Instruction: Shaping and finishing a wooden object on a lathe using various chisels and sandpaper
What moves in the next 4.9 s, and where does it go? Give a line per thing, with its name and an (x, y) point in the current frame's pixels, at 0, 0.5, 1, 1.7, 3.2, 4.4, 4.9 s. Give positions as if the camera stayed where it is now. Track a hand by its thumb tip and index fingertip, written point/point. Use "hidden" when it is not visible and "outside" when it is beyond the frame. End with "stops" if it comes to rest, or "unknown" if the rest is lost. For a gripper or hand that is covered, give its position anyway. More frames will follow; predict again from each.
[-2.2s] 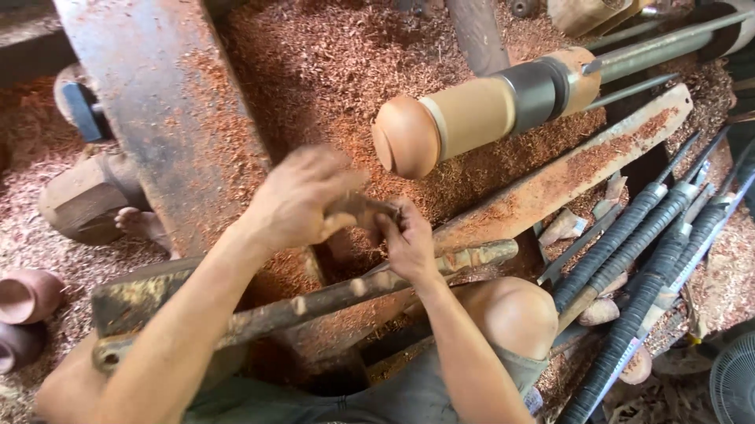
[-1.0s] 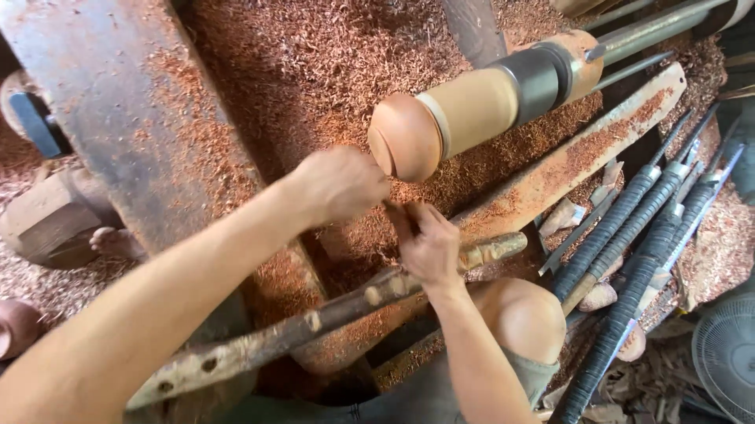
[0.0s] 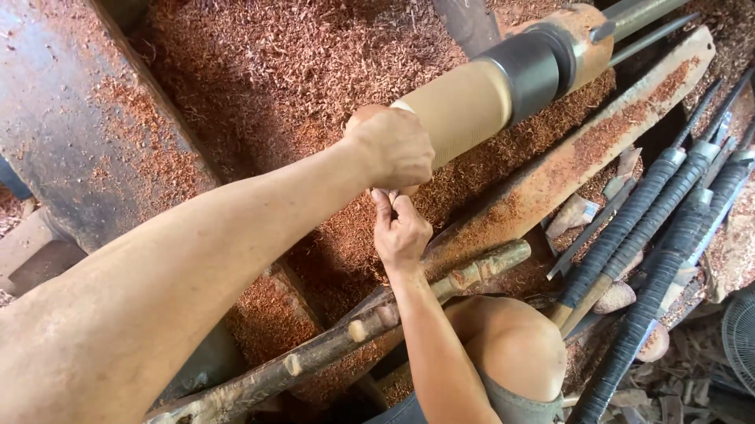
folded strip of sandpaper: (392, 196) (398, 195) (385, 185) (405, 192) (406, 187) (384, 183) (406, 208)
left hand: (406, 169)/(385, 171) (426, 162)/(410, 170) (378, 157)/(376, 157) (438, 150)/(417, 156) (440, 148)/(417, 152) (391, 148)/(378, 153) (447, 152)/(428, 155)
right hand: (376, 191)/(385, 211) (389, 191)/(388, 207) (377, 192)/(380, 211) (394, 194)/(391, 209) (390, 192)/(388, 206) (380, 191)/(384, 206) (398, 196)/(392, 208)

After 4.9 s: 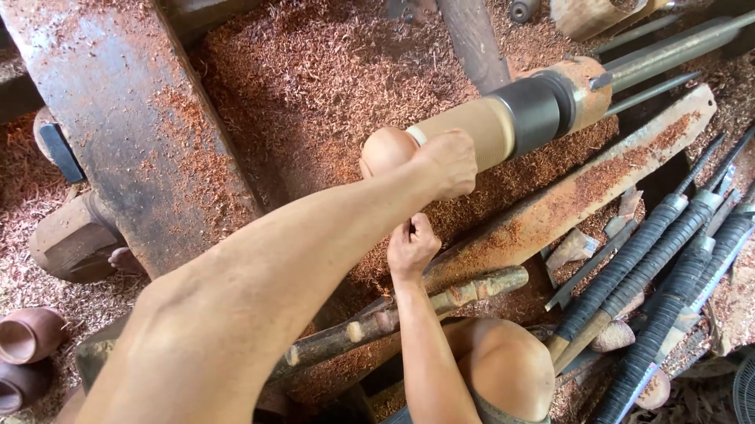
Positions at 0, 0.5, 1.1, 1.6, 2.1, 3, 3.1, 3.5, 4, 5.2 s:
folded strip of sandpaper: (412, 224) (387, 221) (360, 218) (363, 200) (365, 197) (372, 197) (373, 197) (384, 210) (376, 200) (366, 198)
left hand: (453, 176)/(435, 177) (410, 200)/(379, 186) (368, 210)/(360, 214) (375, 203)/(373, 201) (374, 201)/(373, 197) (332, 171)/(381, 195) (332, 173)/(382, 196) (343, 174)/(402, 194) (345, 175)/(385, 194) (372, 200)/(372, 198)
right hand: (405, 212)/(399, 223) (391, 227)/(389, 246) (374, 231)/(373, 242) (374, 212)/(374, 212) (383, 213)/(379, 210) (395, 217)/(389, 217) (395, 216)/(389, 215) (410, 218)/(402, 215) (389, 214)/(384, 213) (380, 217)/(376, 212)

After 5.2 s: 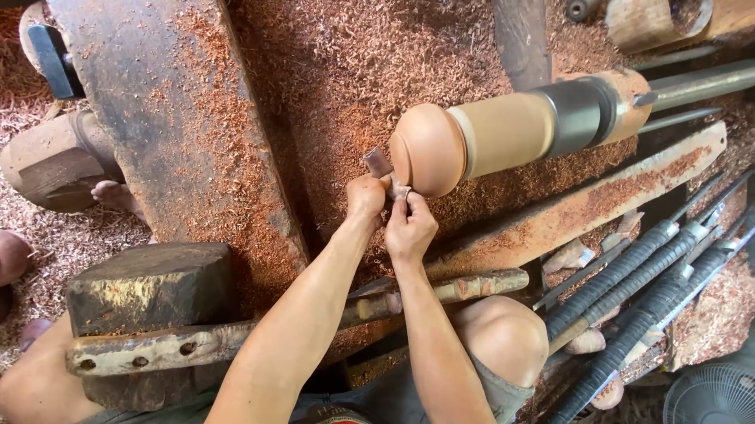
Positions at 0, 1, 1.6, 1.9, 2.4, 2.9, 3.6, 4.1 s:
folded strip of sandpaper: (386, 173) (403, 165) (400, 161) (397, 167) (395, 172) (401, 173) (389, 188) (384, 174)
left hand: (388, 176)/(387, 174) (403, 182)/(400, 153) (397, 185)/(397, 150) (401, 191)/(397, 166) (399, 196)/(394, 179) (402, 197)/(399, 173) (391, 190)/(388, 185) (376, 169)/(378, 170)
right hand: (402, 196)/(398, 190) (406, 202)/(389, 202) (394, 210)/(385, 208) (402, 206)/(389, 208) (402, 220)/(391, 214) (407, 214)/(403, 203) (411, 211)/(400, 214) (405, 199)/(394, 200)

